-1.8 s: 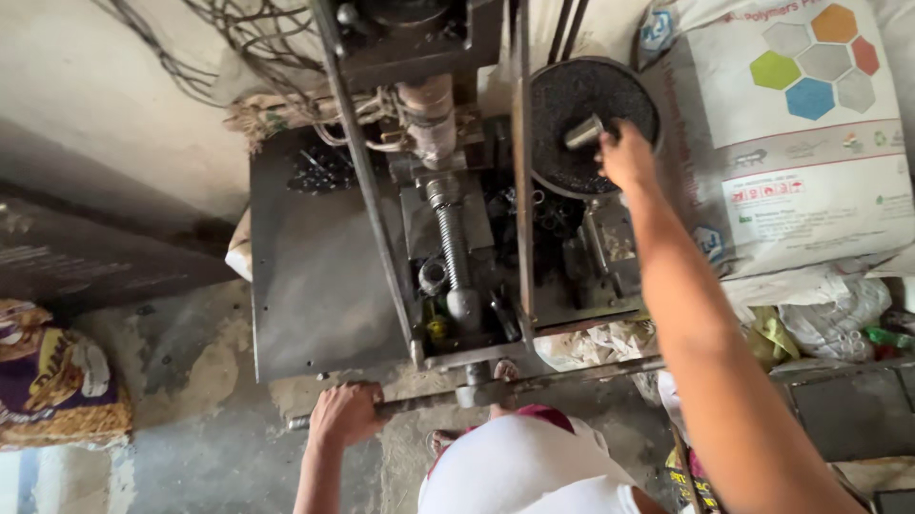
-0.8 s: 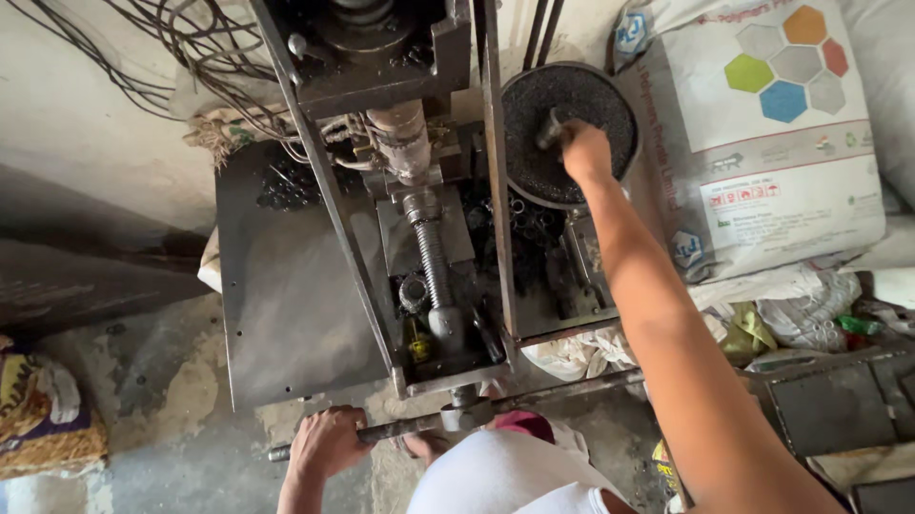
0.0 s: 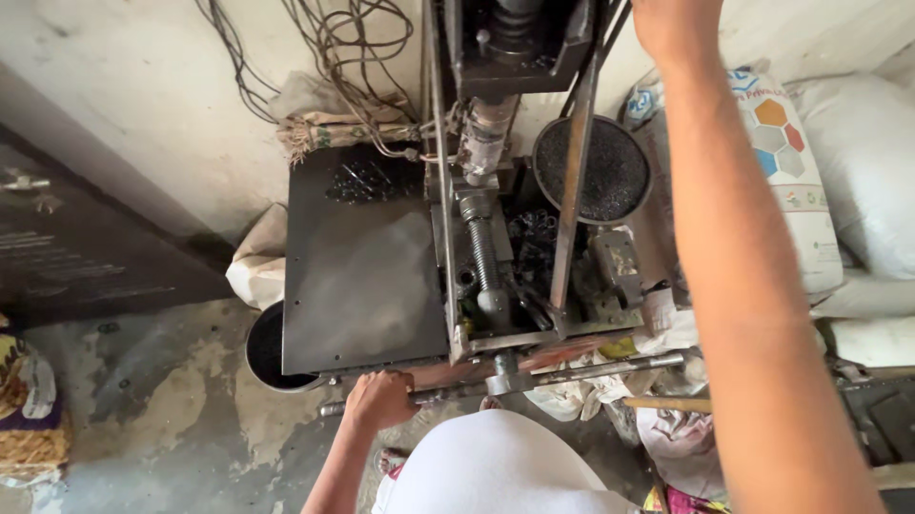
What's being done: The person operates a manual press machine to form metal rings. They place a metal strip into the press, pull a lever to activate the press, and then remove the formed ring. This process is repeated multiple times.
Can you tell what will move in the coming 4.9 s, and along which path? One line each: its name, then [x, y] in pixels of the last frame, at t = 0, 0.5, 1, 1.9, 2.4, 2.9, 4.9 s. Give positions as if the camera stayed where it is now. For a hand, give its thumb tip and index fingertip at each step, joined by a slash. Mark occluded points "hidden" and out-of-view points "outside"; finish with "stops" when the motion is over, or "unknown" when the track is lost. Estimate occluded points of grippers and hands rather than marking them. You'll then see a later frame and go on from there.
left hand: [418, 403]/[411, 389] [414, 407]/[412, 392] [418, 404]/[414, 388] [421, 402]/[414, 398] [421, 397]/[413, 394] [419, 400]/[410, 395] [433, 395]/[435, 372]

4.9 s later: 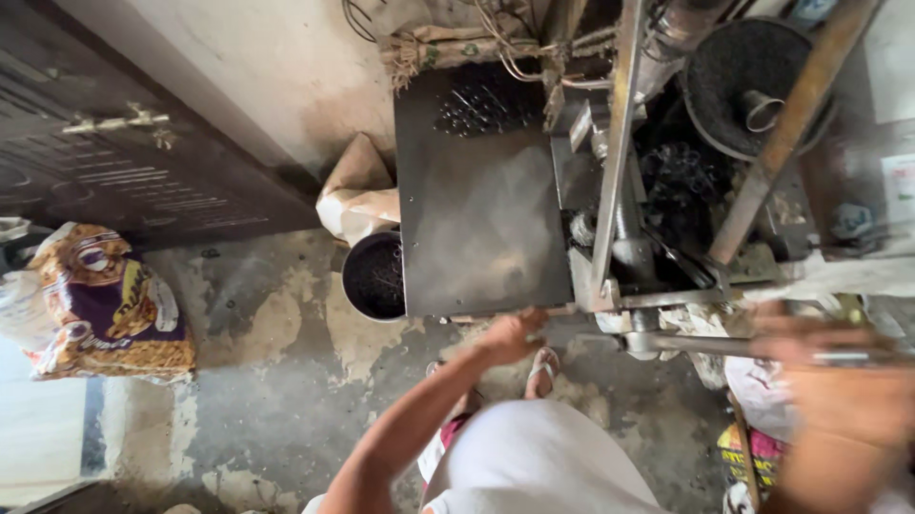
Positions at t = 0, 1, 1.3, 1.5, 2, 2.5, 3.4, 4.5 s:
steel mold block: [580, 128] [580, 128] [580, 128] [580, 127] [562, 133] [465, 211] [515, 208] [501, 241]
left hand: [544, 343]/[544, 321] [495, 251]/[493, 239] [574, 160]/[555, 131] [600, 133]/[554, 92] [551, 140]/[541, 114] [475, 236]/[436, 204] [521, 229]/[532, 169] [513, 263]/[525, 224]
right hand: [905, 325]/[891, 301] [842, 296]/[851, 286] [690, 101]/[687, 100] [652, 109]/[649, 113] [644, 116]/[636, 116] [760, 66]/[750, 70] [543, 216]/[538, 204] [618, 226]/[621, 219]

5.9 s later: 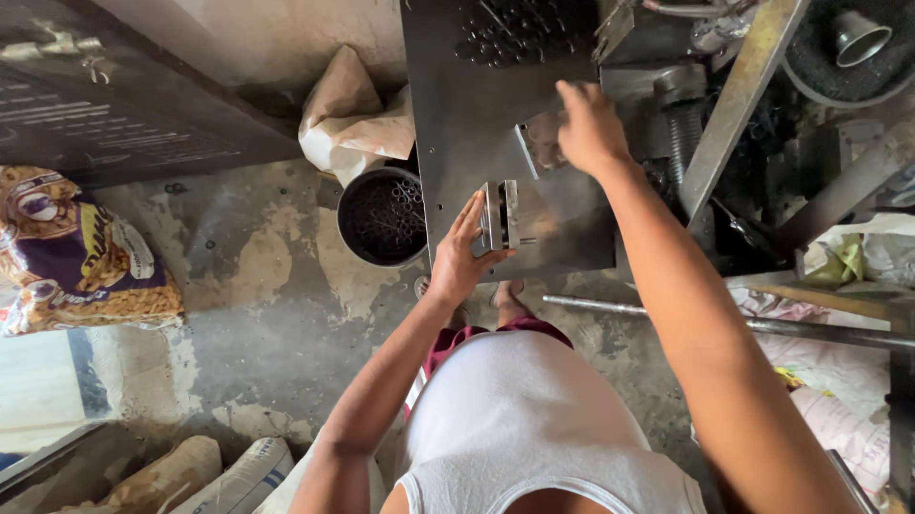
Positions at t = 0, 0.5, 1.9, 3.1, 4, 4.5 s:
steel mold block: [500, 217] [501, 212] [600, 94] [649, 56] [688, 64] [688, 64]
square steel mold plate: [545, 143] [549, 167] hidden hidden hidden hidden
left hand: [510, 255]/[480, 190] [511, 247]/[482, 183] [597, 123]/[562, 87] [661, 81]/[642, 68] [499, 202]/[490, 176] [567, 331]/[553, 303]
right hand: [560, 131]/[564, 81] [595, 186]/[557, 130] [731, 241]/[733, 211] [713, 230]/[728, 222] [611, 327]/[599, 303] [887, 287]/[877, 283]

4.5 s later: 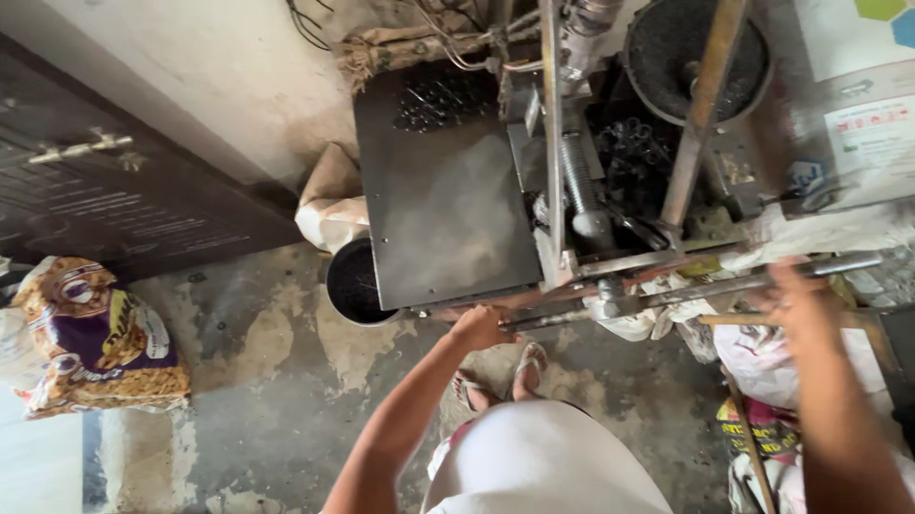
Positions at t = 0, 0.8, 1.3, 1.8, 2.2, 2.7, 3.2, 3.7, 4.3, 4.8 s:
long steel screw handle bar: [615, 306] [600, 309] [617, 301] [623, 313] [629, 324] [634, 322] stops
control lever with black knob: [794, 204] [794, 204] [794, 204] [757, 165] [745, 158] [759, 151] [759, 148] [765, 143] [760, 146] [776, 144]
left hand: [518, 344]/[506, 322] [483, 346]/[466, 317] [555, 340]/[572, 299] [557, 344]/[563, 321] [560, 352]/[543, 358] [569, 346]/[545, 350] [559, 339]/[543, 334] [566, 336]/[544, 331] [565, 336]/[546, 328] [558, 338]/[544, 339]
right hand: [784, 263]/[784, 265] [772, 247]/[767, 247] [784, 246]/[790, 235] [737, 164]/[740, 147] [730, 148]/[730, 142] [741, 142]/[738, 138] [741, 142]/[738, 137] [745, 138]/[743, 131] [744, 138]/[741, 134] [767, 132]/[754, 131]

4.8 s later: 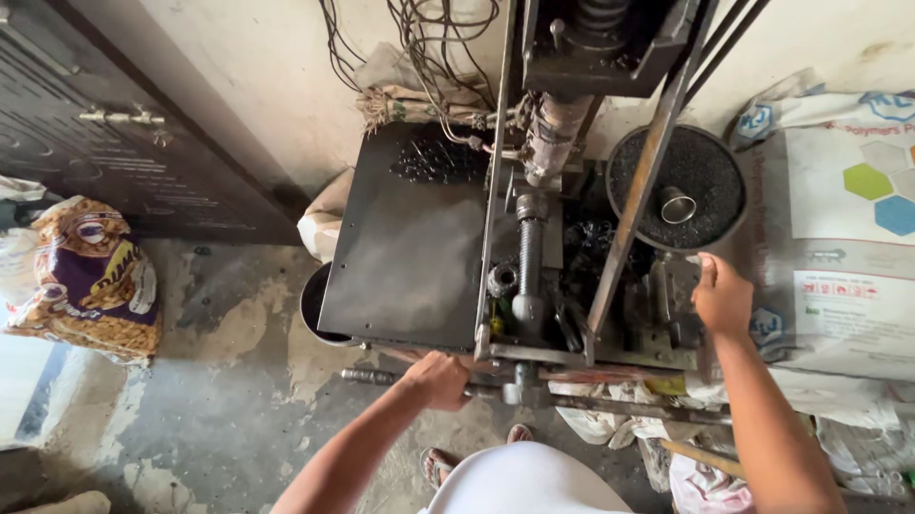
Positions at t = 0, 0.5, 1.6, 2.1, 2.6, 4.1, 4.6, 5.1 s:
long steel screw handle bar: [525, 393] [522, 384] [528, 387] [543, 391] [523, 396] stops
control lever with black knob: [703, 271] [711, 277] [719, 349] hidden hidden [725, 319] stops
steel mold block: [535, 186] [535, 186] [535, 186] [535, 186] [535, 186] [527, 177] [498, 175] [386, 224]
left hand: [461, 393]/[450, 390] [460, 389]/[471, 369] [396, 376]/[393, 367] [403, 373]/[400, 364] [430, 373]/[433, 352] [531, 199]/[504, 156] [485, 186]/[479, 162] [389, 259]/[367, 219]
right hand: [706, 260]/[699, 256] [701, 275]/[701, 276] [738, 335]/[732, 339] [766, 396]/[762, 423] [695, 376]/[684, 367] [584, 173]/[588, 176] [584, 178]/[583, 177] [398, 224]/[413, 222]

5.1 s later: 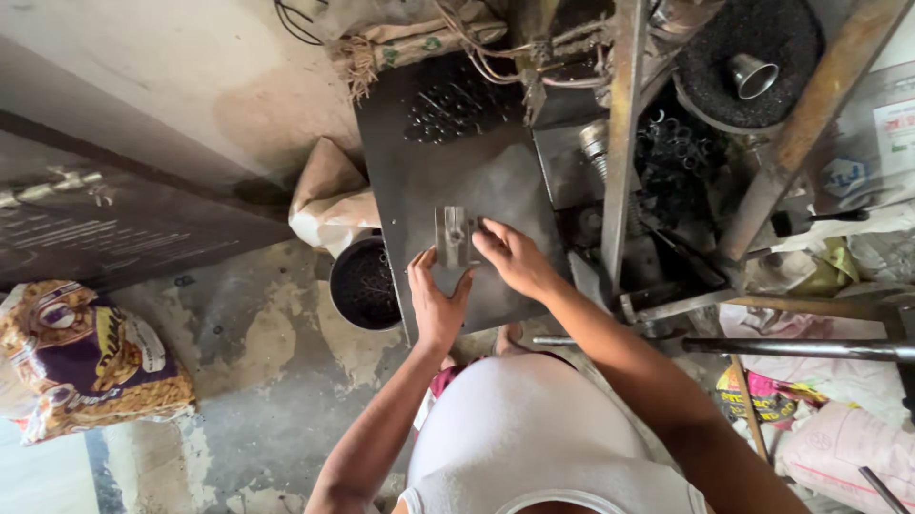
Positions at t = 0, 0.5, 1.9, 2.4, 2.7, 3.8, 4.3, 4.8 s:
steel mold block: [453, 237] [499, 221] [497, 258] [454, 266] [451, 261] [456, 253] [474, 249] [498, 248]
square steel mold plate: hidden hidden [499, 194] [499, 194] [499, 194] [485, 218] [494, 260] [506, 257]
black molded ring cluster: hidden hidden hidden [473, 276] [480, 256] hidden hidden hidden
left hand: [472, 272]/[430, 240] [508, 253]/[494, 188] [514, 289]/[515, 247] [464, 309]/[439, 242] [463, 302]/[414, 246] [437, 273]/[421, 246] [458, 250]/[453, 223] [501, 289]/[468, 246]
right hand: [478, 237]/[481, 222] [505, 198]/[505, 203] [629, 256]/[629, 246] [458, 268]/[466, 262] [495, 248]/[498, 243] [526, 242]/[477, 199] [488, 291]/[486, 217] [508, 284]/[524, 236]

